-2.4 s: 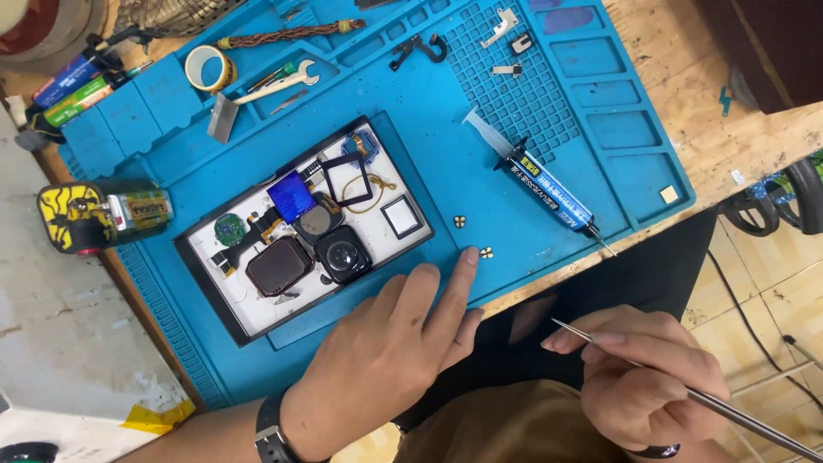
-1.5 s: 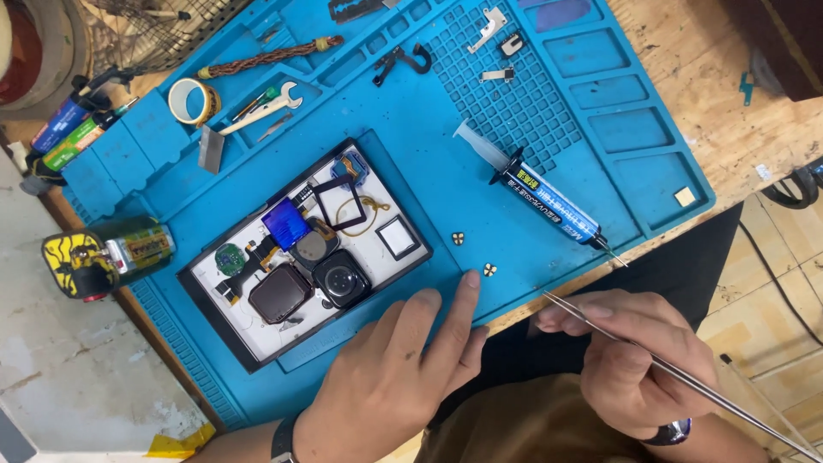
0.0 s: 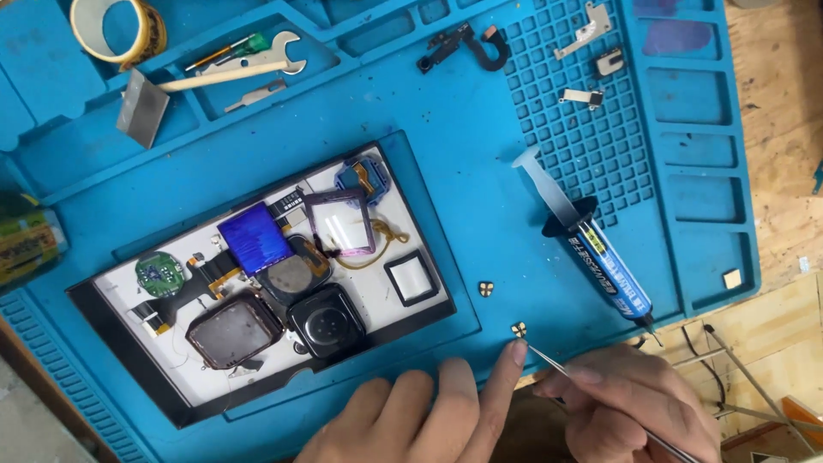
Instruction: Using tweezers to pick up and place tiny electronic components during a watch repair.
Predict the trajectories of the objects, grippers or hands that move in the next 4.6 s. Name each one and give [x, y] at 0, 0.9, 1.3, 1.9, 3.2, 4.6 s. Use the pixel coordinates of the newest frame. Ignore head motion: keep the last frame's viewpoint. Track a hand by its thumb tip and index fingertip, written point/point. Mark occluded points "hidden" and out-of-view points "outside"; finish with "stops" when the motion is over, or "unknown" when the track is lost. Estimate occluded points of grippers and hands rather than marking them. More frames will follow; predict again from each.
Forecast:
long metal tweezers: [649, 433] [661, 437] [656, 443] [637, 427] [630, 426] outside
left hand: [506, 389]/[520, 348] [497, 405]/[502, 331] [486, 410]/[502, 335] [504, 369]/[427, 369] [504, 362]/[428, 364] [498, 426]/[528, 360]
right hand: [601, 393]/[581, 361] [621, 396]/[582, 371] [610, 403]/[572, 372] [587, 369]/[558, 353] [582, 377]/[556, 353] outside/[768, 372]

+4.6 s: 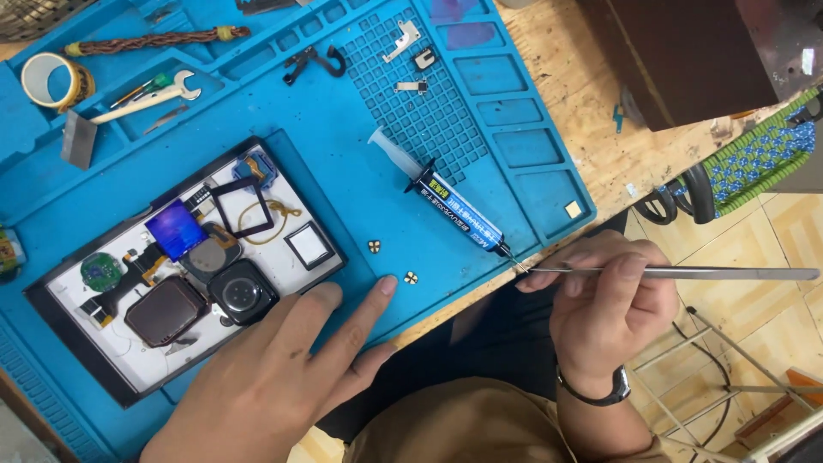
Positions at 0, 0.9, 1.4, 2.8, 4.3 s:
long metal tweezers: [675, 271] [656, 260] [512, 350] [454, 318] [460, 315]
left hand: [387, 358]/[388, 287] [385, 355]/[384, 284] [350, 341]/[362, 282] [369, 320]/[319, 303] [370, 319]/[317, 301]
right hand: [632, 256]/[577, 264] [632, 248]/[578, 260] [465, 313]/[456, 316] [439, 274]/[421, 287] [445, 266]/[418, 287]

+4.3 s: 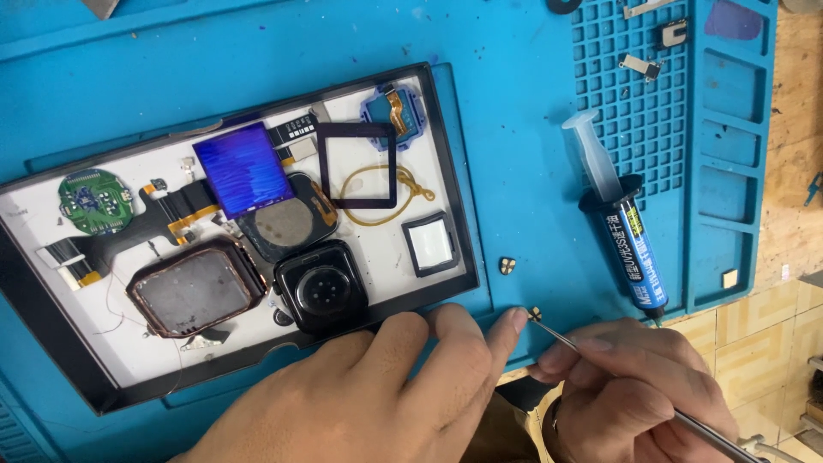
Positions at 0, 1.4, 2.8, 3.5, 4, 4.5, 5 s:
long metal tweezers: [682, 418] [684, 415] [686, 416] [682, 419] [682, 420] [680, 422] [700, 427]
left hand: [515, 372]/[456, 335] [512, 378]/[459, 333] [525, 358]/[449, 336] [521, 365]/[451, 338] [518, 374]/[453, 339] [521, 370]/[451, 343] [523, 367]/[454, 340]
right hand: [660, 340]/[586, 344] [662, 344]/[585, 343] [668, 350]/[586, 341] [655, 343]/[583, 341] [649, 336]/[585, 345] [644, 337]/[582, 346] [672, 362]/[597, 355]

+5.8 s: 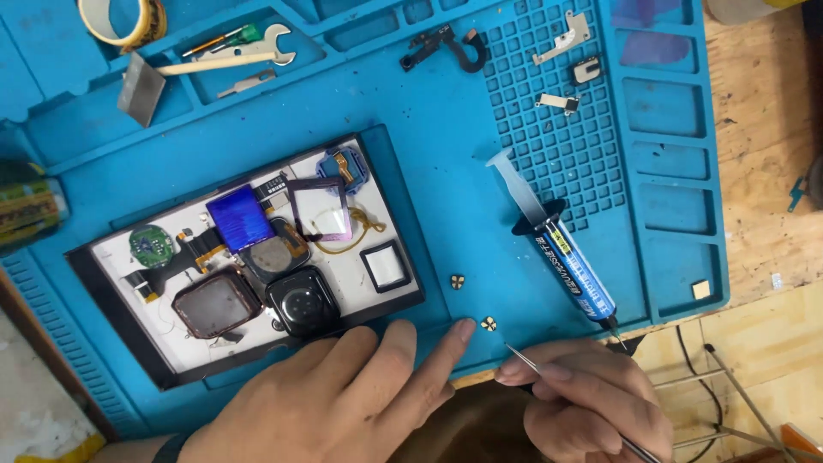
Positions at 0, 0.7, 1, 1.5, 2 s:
long metal tweezers: [624, 440] [634, 439] [629, 424] [621, 408] [616, 404]
left hand: [441, 395]/[468, 331] [458, 389]/[479, 337] [459, 386]/[479, 332] [447, 382]/[472, 322] [419, 368]/[469, 324]
right hand: [581, 374]/[551, 363] [591, 365]/[556, 361] [606, 361]/[555, 355] [599, 341]/[549, 344] [600, 339]/[545, 340]

